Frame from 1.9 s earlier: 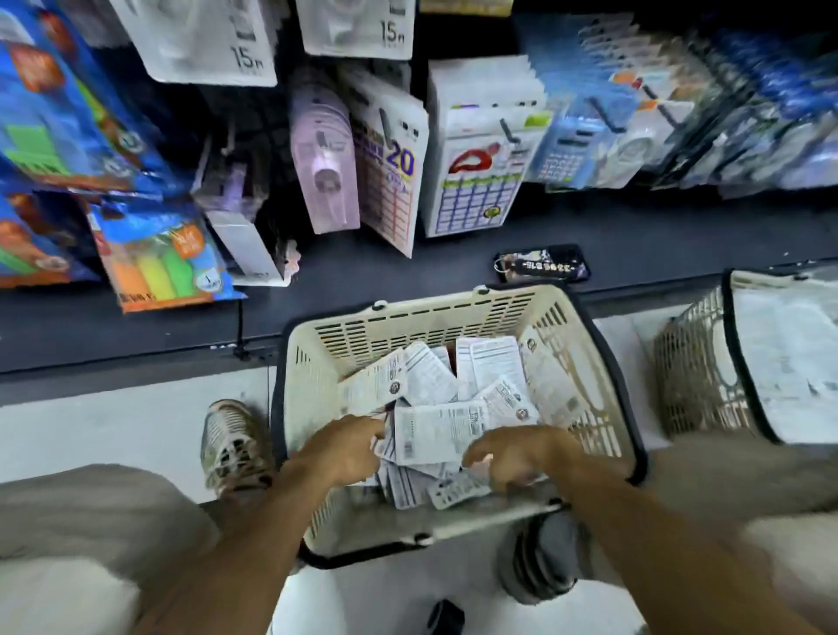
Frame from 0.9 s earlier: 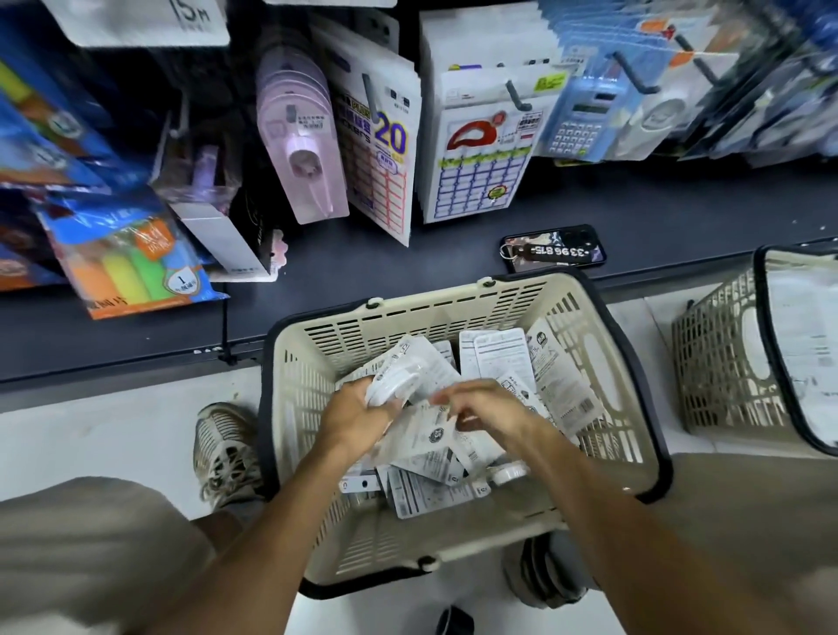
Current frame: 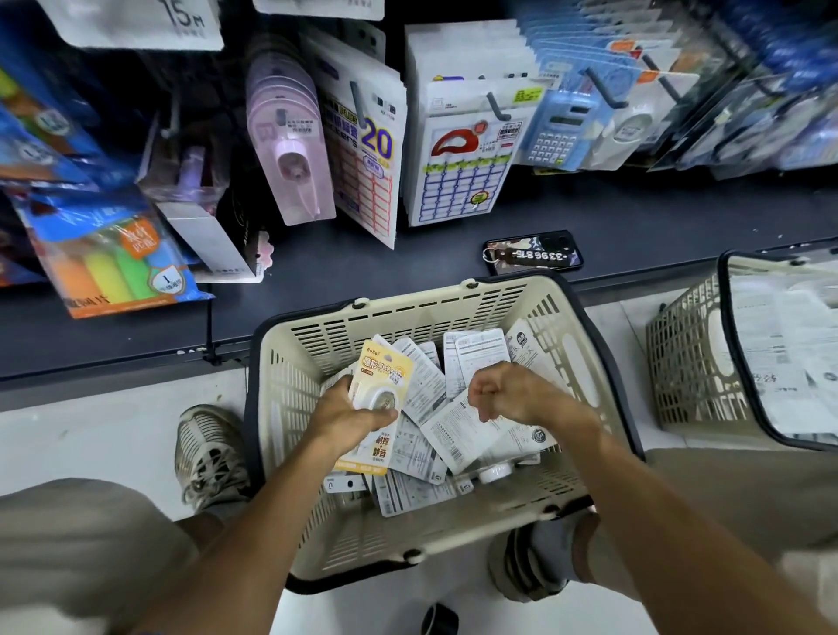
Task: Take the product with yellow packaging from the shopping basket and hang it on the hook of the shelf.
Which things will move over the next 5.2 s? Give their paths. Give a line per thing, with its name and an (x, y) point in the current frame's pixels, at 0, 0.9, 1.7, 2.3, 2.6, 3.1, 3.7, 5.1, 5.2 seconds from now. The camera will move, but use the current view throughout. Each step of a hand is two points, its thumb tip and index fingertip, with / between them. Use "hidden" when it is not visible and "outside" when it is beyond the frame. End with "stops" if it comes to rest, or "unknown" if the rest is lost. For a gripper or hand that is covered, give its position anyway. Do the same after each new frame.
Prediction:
yellow correction tape pack: hidden hidden (426, 435) (397, 423) (399, 424) (399, 426) (414, 316) outside outside
yellow correction tape pack: (376, 406) (381, 416) (382, 410) (369, 362) (373, 362) (376, 362) (389, 195) outside outside
yellow correction tape pack: hidden hidden hidden hidden hidden hidden (350, 189) outside outside
white 15m correction tape pack: (534, 356) (534, 356) (534, 356) (531, 346) (492, 398) (462, 407) (529, 239) hidden hidden
left hand: (396, 413)/(379, 387) (402, 413)/(388, 404) (407, 377)/(419, 396) (414, 403)/(401, 389) (415, 406)/(402, 390) (415, 411)/(403, 396) (433, 333)/(404, 280) unknown
right hand: (483, 422)/(469, 420) (485, 411)/(490, 391) (422, 384)/(427, 385) (539, 378)/(549, 356) (506, 364)/(513, 382) (452, 418)/(470, 418) (521, 280)/(516, 253) outside outside

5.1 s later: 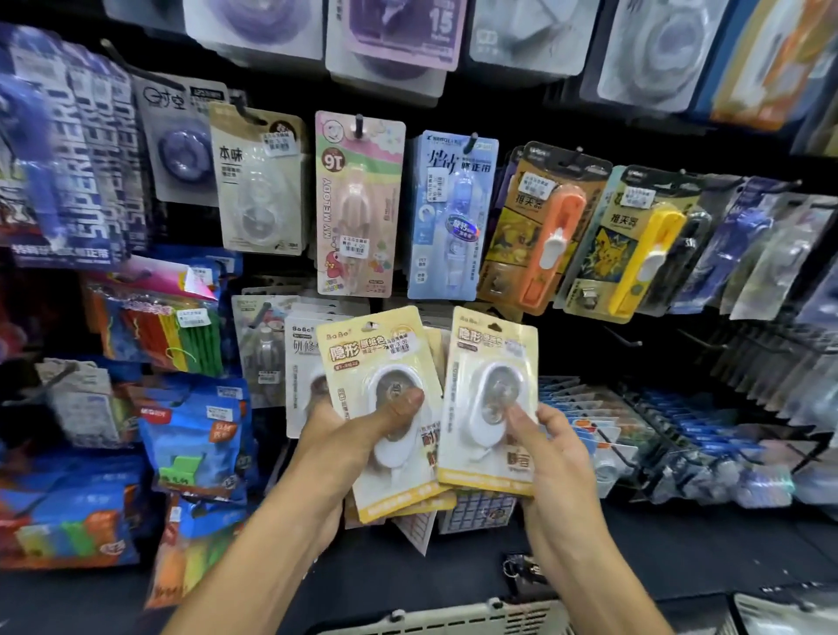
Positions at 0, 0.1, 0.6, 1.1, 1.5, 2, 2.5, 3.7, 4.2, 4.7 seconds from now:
yellow correction tape pack: (386, 411) (396, 416) (417, 425) (425, 435) (420, 421) (464, 412) (526, 395) (504, 362) stops
yellow correction tape pack: (490, 401) (510, 403) (504, 351) hidden hidden hidden hidden hidden hidden hidden
yellow correction tape pack: (429, 498) (437, 502) (458, 512) (525, 389) (522, 387) (512, 342) (512, 342) hidden hidden hidden
white 15m correction tape pack: hidden hidden hidden hidden hidden (416, 440) (402, 405) (450, 400) (422, 391) (415, 383)
left hand: (426, 401)/(389, 370) (435, 408)/(408, 376) (465, 420)/(437, 388) (445, 423)/(428, 389) (438, 409)/(410, 382) (440, 416)/(428, 384) (407, 398)/(394, 376) (374, 407)/(354, 360) (382, 433)/(358, 369) (395, 572)/(394, 528)
right hand: (503, 408)/(502, 406) (532, 402)/(531, 402) (504, 420)/(518, 398) (559, 397)/(554, 412) (549, 411)/(570, 399) (510, 409)/(507, 419) (562, 399)/(577, 399) (456, 391)/(456, 394) (442, 389)/(478, 371) (445, 503)/(440, 455)

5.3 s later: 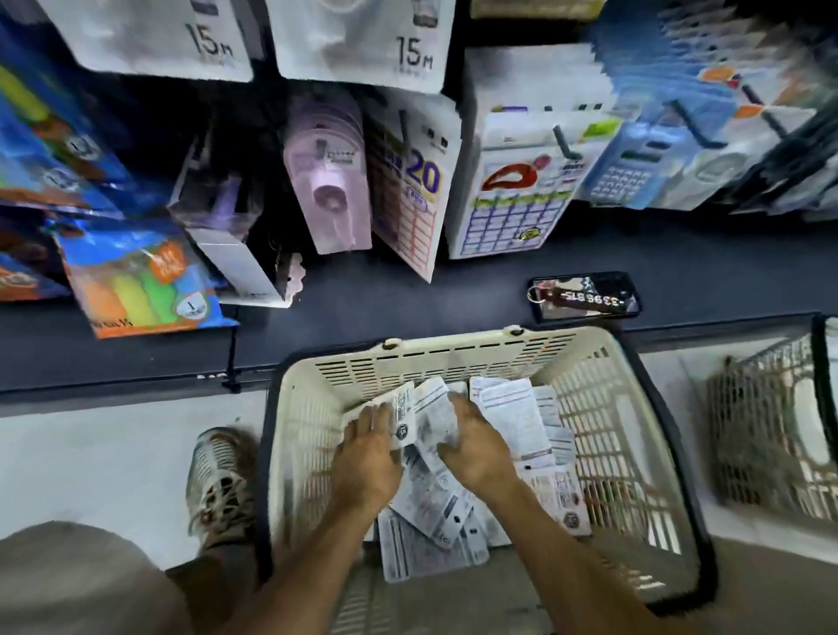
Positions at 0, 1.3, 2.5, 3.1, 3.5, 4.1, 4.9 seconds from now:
yellow correction tape pack: (553, 500) (553, 500) (553, 500) (553, 500) (553, 500) (510, 507) (509, 479)
yellow correction tape pack: (390, 416) (377, 428) (411, 529) hidden hidden hidden (403, 436)
white correction tape pack: hidden hidden (459, 467) (475, 528) (468, 528) (459, 528) (468, 485)
white correction tape pack: hidden hidden (475, 427) (450, 466) (421, 434) (414, 468) (429, 482)
white correction tape pack: hidden (403, 479) (405, 474) (403, 474) (422, 516) (403, 530) (412, 545)
left hand: (391, 443)/(383, 401) (421, 467)/(401, 451) (423, 454)/(412, 449) (441, 448)/(421, 444) (446, 460)/(432, 445) (436, 477)/(415, 461) (451, 495)/(418, 461)
right hand: (439, 444)/(448, 394) (481, 453)/(501, 438) (475, 449)/(484, 440) (447, 469)/(462, 452) (439, 491)/(435, 449) (516, 491)/(509, 476) (503, 485)/(515, 411)

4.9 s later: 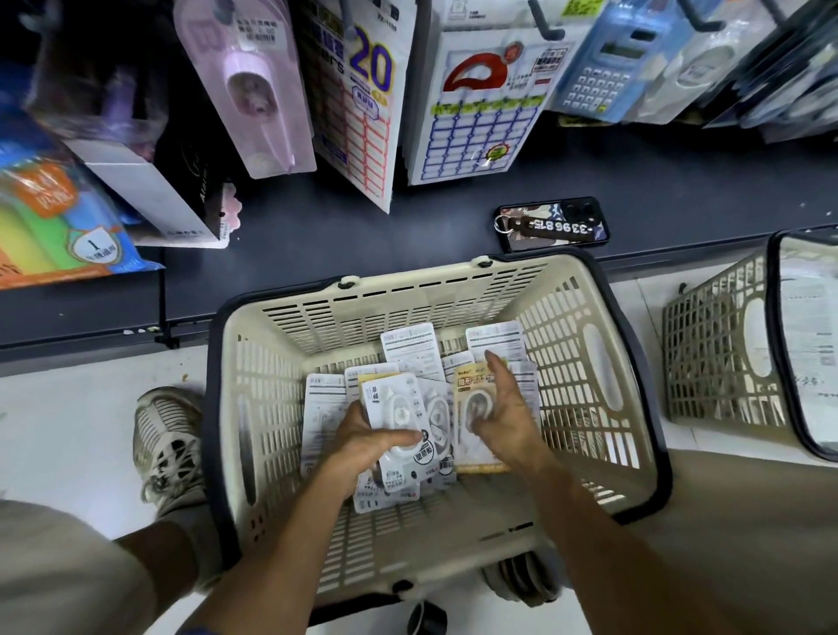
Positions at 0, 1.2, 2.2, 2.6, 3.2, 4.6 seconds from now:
yellow correction tape pack: (481, 416) (484, 447) outside outside hidden hidden
yellow correction tape pack: (371, 382) (413, 379) (330, 32) (375, 1) hidden (261, 227)
white correction tape pack: (439, 426) hidden (557, 247) hidden hidden (328, 440)
white correction tape pack: (399, 426) (448, 394) (463, 131) hidden hidden (322, 262)
white correction tape pack: (385, 487) (423, 435) (396, 300) hidden hidden (271, 327)
left hand: (422, 437)/(387, 406) (457, 433)/(412, 394) (476, 294)/(402, 146) unknown
right hand: (474, 422)/(484, 350) (462, 413)/(461, 391) unknown

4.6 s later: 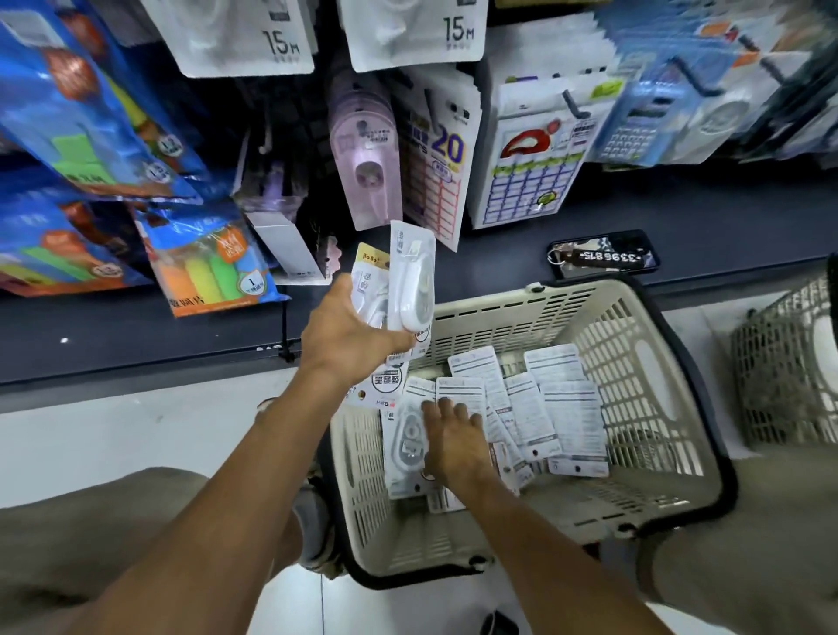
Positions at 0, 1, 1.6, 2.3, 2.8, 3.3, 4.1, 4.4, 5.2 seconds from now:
yellow correction tape pack: (372, 262) (396, 129) outside outside outside outside outside outside outside
white correction tape pack: (409, 439) (461, 373) hidden hidden hidden hidden hidden hidden hidden
white correction tape pack: (412, 285) (422, 80) hidden hidden hidden hidden outside hidden hidden
white correction tape pack: (376, 334) (383, 223) (246, 70) outside outside outside outside outside outside
left hand: (413, 340)/(374, 295) (433, 256)/(386, 183) outside unknown
right hand: (429, 461)/(431, 405) (487, 354)/(501, 353) (666, 93)/(629, 114) outside outside outside outside outside outside

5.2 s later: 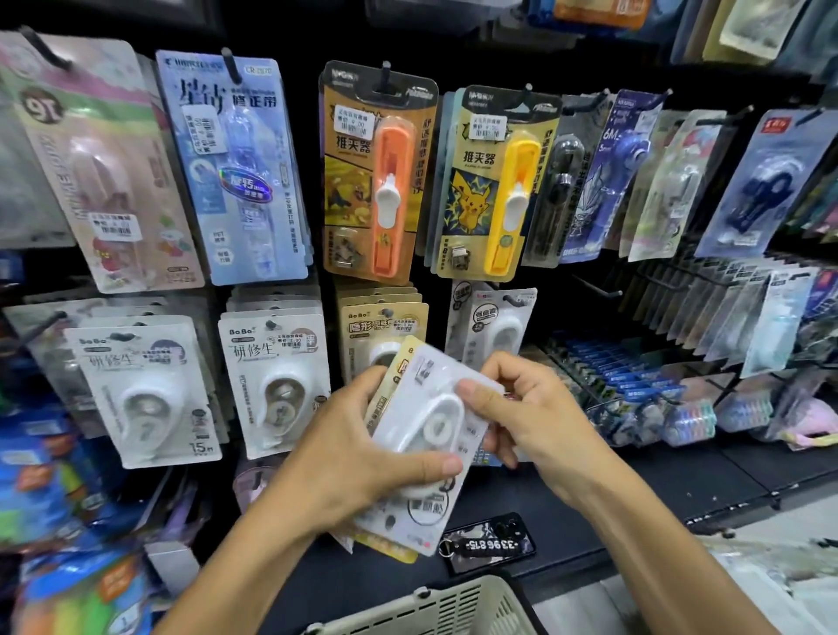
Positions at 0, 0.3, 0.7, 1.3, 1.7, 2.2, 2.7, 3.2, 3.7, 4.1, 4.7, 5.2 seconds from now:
yellow correction tape pack: (388, 399) (385, 479) (383, 416) (378, 404) (375, 397) (369, 395) (404, 390) (385, 376) (382, 361) stops
white correction tape pack: (422, 445) (443, 382) (523, 356) (549, 358) (552, 360) (539, 359) (499, 339) (499, 339) (483, 334) (476, 321) (474, 326) (478, 331)
left hand: (461, 486)/(427, 392) (423, 459)/(404, 375) (405, 414)/(391, 364) (388, 390)/(377, 353) (381, 381)/(370, 346) (374, 375)/(359, 344) (382, 395)/(361, 367) (342, 408)/(329, 358) (321, 427)/(317, 384) (314, 436)/(318, 398) (328, 442)/(334, 406) (350, 498)/(356, 469)
right hand: (456, 382)/(483, 406) (499, 387)/(493, 379) (560, 361)/(553, 386) (586, 363)/(577, 391) (583, 367)/(573, 390) (573, 369)/(573, 365) (403, 390)/(412, 346) (390, 382)/(389, 337) (511, 294)/(525, 300) (504, 301)/(508, 317) (507, 298)/(502, 318) (500, 306)/(501, 310)

